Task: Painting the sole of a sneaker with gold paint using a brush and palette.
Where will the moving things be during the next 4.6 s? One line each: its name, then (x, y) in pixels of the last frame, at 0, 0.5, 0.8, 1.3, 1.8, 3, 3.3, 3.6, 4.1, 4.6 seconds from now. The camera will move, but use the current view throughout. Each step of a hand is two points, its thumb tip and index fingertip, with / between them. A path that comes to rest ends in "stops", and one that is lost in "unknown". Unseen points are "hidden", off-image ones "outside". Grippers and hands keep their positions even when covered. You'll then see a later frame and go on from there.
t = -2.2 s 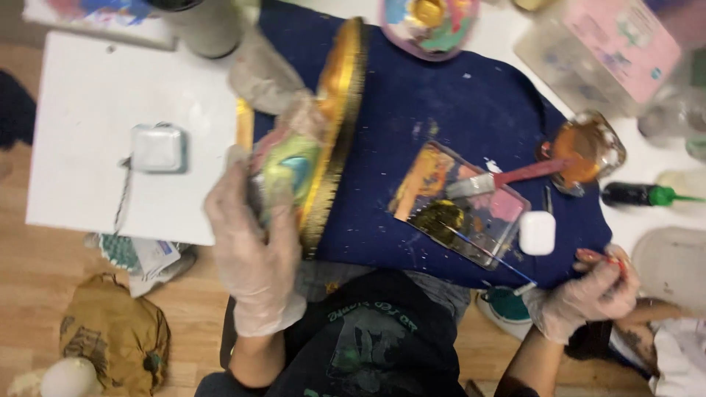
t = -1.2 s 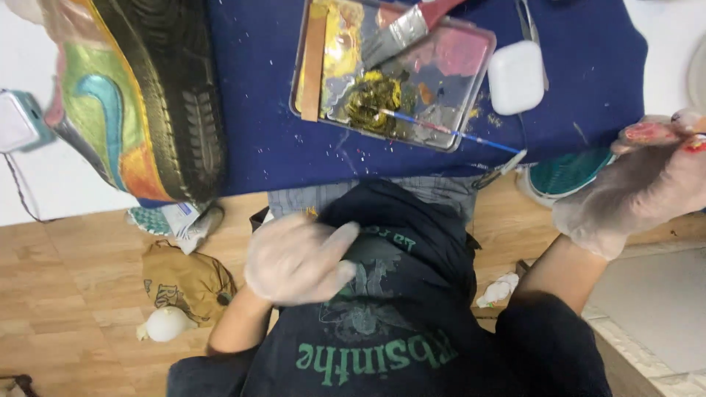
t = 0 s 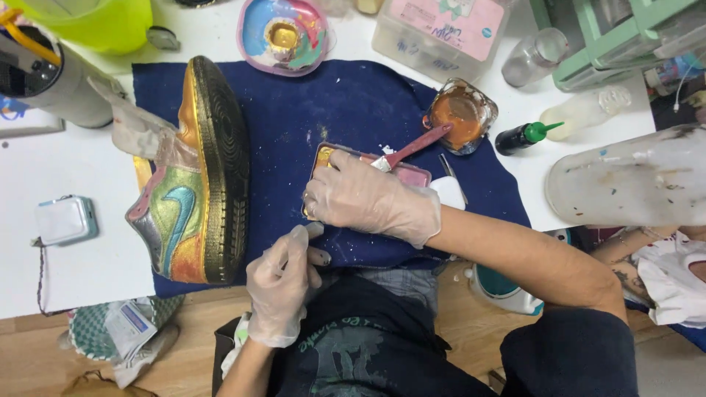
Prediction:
flat wooden mixing stick: (318, 190) (318, 190) (318, 190) (314, 191) (336, 172) (411, 185) (388, 208) (375, 209) (371, 214) (367, 217)
thin blue paintbrush: (410, 229) (410, 229) (410, 229) (410, 229) (410, 229) (402, 235) (385, 236) (385, 248) (387, 260) (387, 259)
left hand: (302, 231)/(321, 233) (270, 227)/(300, 237) (268, 229)/(300, 238) (271, 229)/(297, 241) (279, 230)/(303, 235) (421, 247)/(423, 236) (410, 252)/(414, 248) (407, 273)/(416, 253) (394, 288)/(411, 268) (390, 292)/(413, 266)
right hand: (316, 190)/(323, 201) (338, 182)/(313, 182) (325, 172)/(300, 173) (311, 179)/(331, 197) (324, 167)/(319, 170) (398, 201)/(409, 182) (381, 212)/(377, 206) (365, 206)/(353, 202) (386, 219)/(369, 219) (384, 212)/(360, 217)

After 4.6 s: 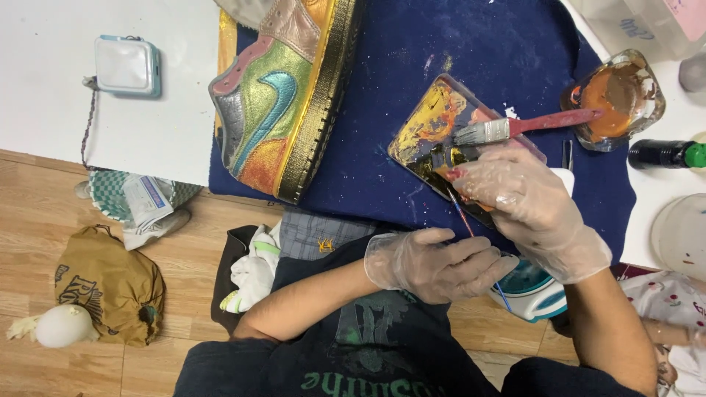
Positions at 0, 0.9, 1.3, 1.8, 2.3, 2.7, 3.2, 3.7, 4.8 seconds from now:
flat wooden mixing stick: (459, 184) (449, 185) (456, 193) (456, 192) (467, 194) (469, 187) (466, 180) (488, 181) (477, 202)
thin blue paintbrush: (475, 240) (476, 241) (477, 239) (480, 240) (486, 244) (486, 243) (490, 244) (467, 232) (399, 165)
left hand: (474, 278)/(511, 262) (478, 271)/(514, 259) (480, 274)/(512, 259) (487, 267)/(515, 255) (490, 272)/(516, 259) (488, 275)/(515, 261) (486, 278)/(515, 262) (447, 266)/(468, 262) (407, 164)/(390, 158)
right hand: (491, 189)/(464, 184) (476, 194)/(440, 181) (484, 203)/(453, 198) (489, 196)/(460, 197) (496, 198)/(466, 200) (493, 186)/(473, 191) (490, 178)/(468, 181) (495, 198)/(485, 178) (472, 208)/(469, 207)

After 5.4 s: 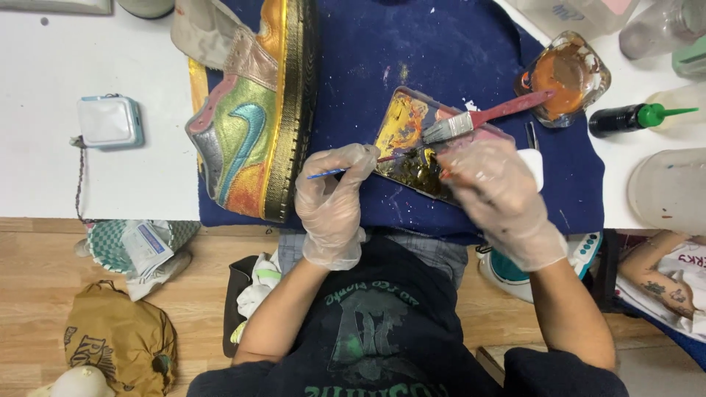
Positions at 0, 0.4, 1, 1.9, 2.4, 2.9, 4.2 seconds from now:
flat wooden mixing stick: (448, 176) (442, 180) (472, 186) (450, 181) (462, 176) (462, 176) (445, 182)
right hand: (445, 172)/(444, 168) (436, 175)/(437, 173) (460, 187)/(460, 184) (441, 185)/(441, 175) (448, 177)/(456, 173) (449, 175)/(461, 169) (430, 177)/(438, 174)

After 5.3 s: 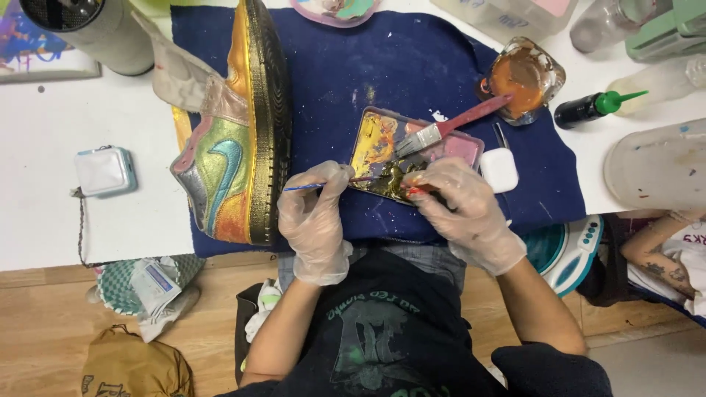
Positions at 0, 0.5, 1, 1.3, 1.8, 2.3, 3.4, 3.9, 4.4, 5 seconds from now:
flat wooden mixing stick: (425, 190) (426, 184) (428, 173) (437, 171) (439, 169) (450, 171) (443, 165) (437, 161) (431, 164) (456, 153)
right hand: (407, 190)/(415, 183) (408, 183)/(416, 176) (408, 175)/(417, 164) (422, 173)/(439, 155) (422, 167)/(439, 151) (431, 175)/(446, 162) (426, 165)/(441, 153) (420, 163)/(435, 150) (418, 166)/(431, 147) (433, 155)/(448, 140)

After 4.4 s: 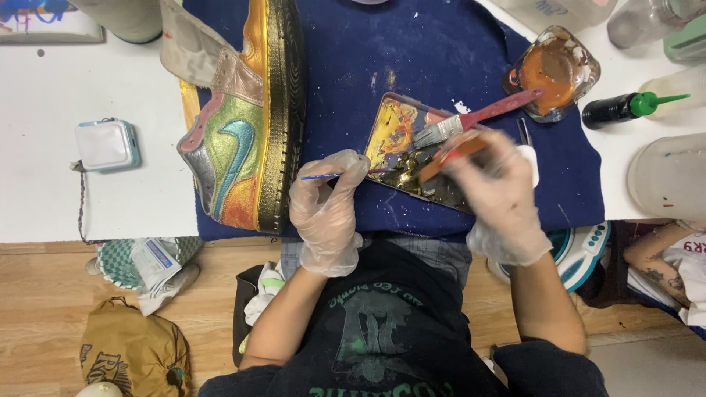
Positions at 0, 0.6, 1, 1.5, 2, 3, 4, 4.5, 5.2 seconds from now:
flat wooden mixing stick: (450, 158) (480, 148) (450, 164) (445, 158) (446, 146) (434, 147) (431, 143) (449, 166) (449, 163)
right hand: (436, 159)/(452, 140) (454, 148)/(472, 134) (431, 164)/(448, 150) (430, 160)/(444, 144) (430, 146)/(442, 125) (416, 158)/(420, 138) (423, 145)/(421, 132) (435, 168)/(441, 146) (438, 166)/(445, 144)

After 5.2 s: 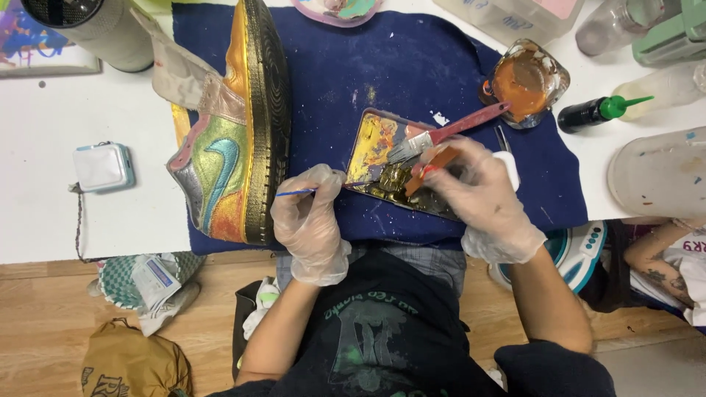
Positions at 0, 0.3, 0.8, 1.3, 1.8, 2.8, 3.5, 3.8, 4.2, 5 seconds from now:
flat wooden mixing stick: (430, 171) (424, 176) (426, 171) (417, 173) (417, 169) (392, 166) (410, 159) (418, 161) (431, 172) (419, 167)
wide red-handled paintbrush: (446, 132) (446, 132) (446, 132) (446, 132) (446, 132) (446, 132) (439, 133) (437, 148) (437, 148) (440, 156)
left hand: (340, 173)/(322, 179) (340, 172)/(322, 178) (339, 172)/(321, 179) (344, 173)/(323, 178) (346, 174)/(323, 177) (327, 184)/(316, 194) (327, 187)/(318, 196) (332, 186)/(320, 196) stops
right hand: (419, 174)/(425, 153) (413, 181)/(417, 161) (411, 174)/(414, 159) (408, 177)/(413, 159) (401, 177)/(406, 155) (385, 169)/(379, 153) (396, 171)/(396, 161) (396, 173)/(402, 162) (418, 177)/(423, 162) (406, 169)/(414, 158)

